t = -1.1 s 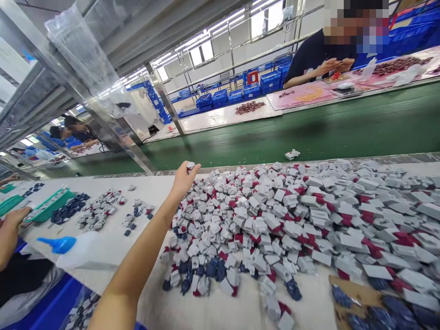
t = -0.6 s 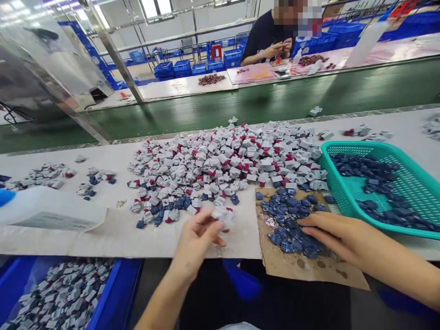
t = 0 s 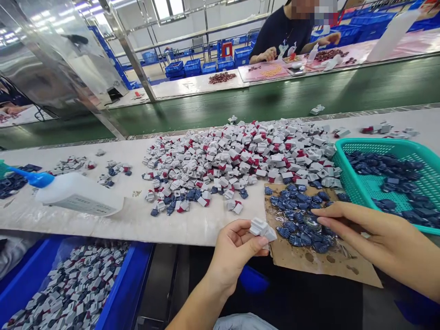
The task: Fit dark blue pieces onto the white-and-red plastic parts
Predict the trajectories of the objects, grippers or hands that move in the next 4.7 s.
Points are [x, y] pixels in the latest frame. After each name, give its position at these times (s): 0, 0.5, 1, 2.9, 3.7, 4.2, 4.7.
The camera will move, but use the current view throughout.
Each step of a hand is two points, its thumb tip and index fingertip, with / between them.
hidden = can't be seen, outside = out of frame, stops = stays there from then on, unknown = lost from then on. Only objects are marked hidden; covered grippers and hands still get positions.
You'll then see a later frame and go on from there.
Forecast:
white-and-red plastic part: [262, 229] [274, 236] [273, 235] hidden hidden hidden hidden
dark blue plastic piece: [313, 221] [289, 234] [284, 239] hidden hidden hidden hidden
white-and-red plastic part: hidden hidden hidden [183, 123] [168, 203] [247, 230] [253, 236]
dark blue plastic piece: hidden hidden hidden hidden hidden [315, 211] [273, 235]
left hand: [272, 236]/[259, 226] [287, 245]/[270, 232] [286, 242]/[270, 236] [187, 126]/[185, 123] [174, 199]/[173, 199] [260, 232]/[250, 226] [267, 243]/[254, 231]
right hand: [317, 223]/[311, 222] [295, 237]/[289, 241] [280, 234]/[289, 249] unknown

